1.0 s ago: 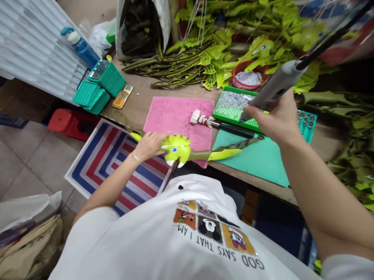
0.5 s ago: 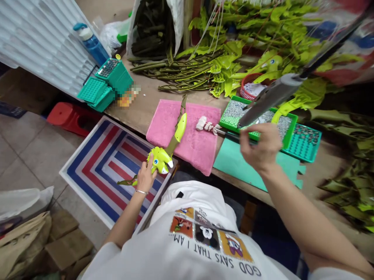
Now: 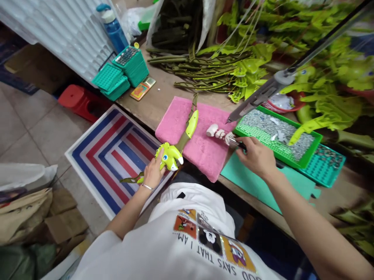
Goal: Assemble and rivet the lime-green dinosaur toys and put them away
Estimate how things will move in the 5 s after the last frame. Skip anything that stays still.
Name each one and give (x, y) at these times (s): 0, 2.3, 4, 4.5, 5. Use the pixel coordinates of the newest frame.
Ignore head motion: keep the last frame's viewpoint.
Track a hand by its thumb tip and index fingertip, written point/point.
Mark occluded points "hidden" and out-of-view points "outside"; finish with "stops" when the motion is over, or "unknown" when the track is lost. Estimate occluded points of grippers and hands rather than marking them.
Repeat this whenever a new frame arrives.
assembled lime-green dinosaur toy with olive limbs: (171, 156) hidden (179, 121) (178, 128) (178, 131)
cloth-wrapped hammer with black handle: (235, 142) (239, 143) (247, 152) stops
right hand: (236, 147)/(234, 139) (240, 148)/(236, 142) (279, 129)/(278, 129) (188, 141)/(188, 139) (180, 144)/(186, 147)

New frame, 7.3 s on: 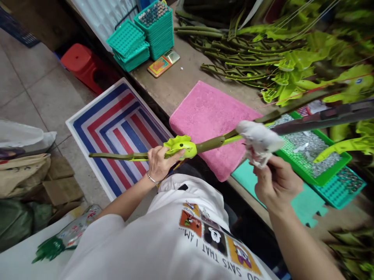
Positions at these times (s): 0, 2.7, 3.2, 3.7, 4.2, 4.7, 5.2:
assembled lime-green dinosaur toy with olive limbs: (180, 148) (138, 145) stops
cloth-wrapped hammer with black handle: (266, 159) (258, 129) stops
lime-green dinosaur half shell with olive limb: hidden hidden hidden hidden (303, 1) (243, 165) (248, 166)
right hand: (257, 163)/(253, 155) (256, 176)/(250, 169) (268, 179)/(271, 174) (267, 179)/(269, 173) (296, 186)/(298, 179) (340, 178)/(343, 170) (309, 184)/(311, 181)

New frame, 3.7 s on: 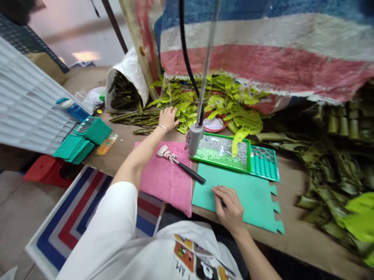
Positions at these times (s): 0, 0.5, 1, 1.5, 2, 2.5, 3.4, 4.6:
lime-green dinosaur half shell with olive limb: hidden (155, 100) (200, 190) (203, 188) (202, 190) (204, 190) (206, 186) (202, 189)
left hand: (178, 119)/(177, 109) (152, 115)/(147, 106) (208, 210)/(218, 203) (190, 172)/(197, 168) (196, 166)/(197, 163) (196, 194)/(203, 182) (198, 190)/(204, 179) (205, 198)/(201, 198)
right hand: (217, 194)/(211, 189) (234, 188)/(229, 182) (263, 159)/(260, 152) (236, 183)/(235, 179) (232, 193)/(232, 191) (219, 203)/(219, 197) (256, 154)/(254, 149) (218, 200)/(222, 195)

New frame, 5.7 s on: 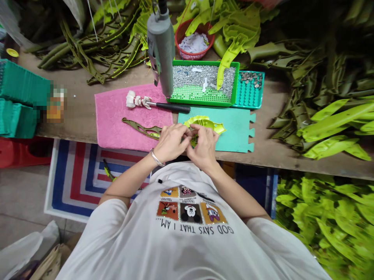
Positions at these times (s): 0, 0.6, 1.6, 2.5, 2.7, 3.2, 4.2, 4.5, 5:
left hand: (188, 137)/(189, 138) (188, 136)/(189, 140) (187, 142)/(195, 140) (187, 146)/(195, 141) (189, 145)/(194, 140) (189, 144)/(193, 137) (183, 149)/(194, 147) (185, 150)/(195, 149) (189, 156)/(197, 147)
right hand: (189, 140)/(189, 127) (197, 139)/(194, 137) (199, 139)/(198, 134) (203, 145)/(201, 140) (201, 144)/(199, 138) (199, 140)/(198, 132) (203, 150)/(198, 147) (204, 150)/(198, 146) (205, 149)/(204, 146)

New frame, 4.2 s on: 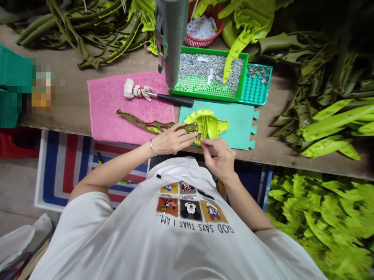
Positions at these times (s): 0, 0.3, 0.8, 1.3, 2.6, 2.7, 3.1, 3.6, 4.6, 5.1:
lime-green dinosaur half shell with blue eye: (252, 22) (252, 22) (252, 22) (252, 22) (252, 22) (252, 22) (236, 33) (259, 6) (213, 112) (222, 119)
left hand: (183, 144)/(195, 143) (185, 145)/(196, 144) (190, 152)/(198, 143) (190, 154)/(198, 143) (199, 151)/(201, 140) (199, 151)/(201, 141) (198, 153)/(200, 141) (196, 151)/(202, 141) (194, 152)/(204, 142) (201, 146)/(201, 135)
right hand: (204, 146)/(200, 143) (205, 146)/(200, 141) (207, 145)/(205, 142) (205, 143)/(205, 143) (221, 121)/(221, 123) (240, 90)/(235, 90) (240, 41)/(229, 45) (252, 25)/(251, 18) (213, 117)/(203, 114) (158, 150)/(144, 132)

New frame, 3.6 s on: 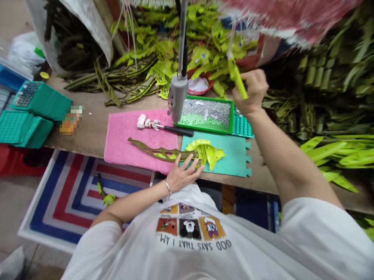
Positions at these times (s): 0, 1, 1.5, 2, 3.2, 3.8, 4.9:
lime-green dinosaur half shell with olive limb: (189, 156) (190, 157) (194, 155) (191, 155) (191, 160) (178, 157) (175, 156)
lime-green dinosaur half shell with blue eye: (237, 76) (211, 142) (220, 148) (220, 148) (223, 149) (199, 151) (198, 151)
left hand: (197, 177)/(203, 168) (196, 179)/(205, 168) (202, 172)/(202, 161) (198, 174)/(203, 164) (194, 178)/(199, 165) (181, 161)/(180, 148) (187, 161)/(187, 151)
right hand: (234, 86)/(232, 82) (211, 147)/(203, 144) (162, 175)/(152, 157) (170, 164)/(161, 153) (247, 163)/(244, 151) (223, 155)/(218, 149) (221, 156)/(215, 149)

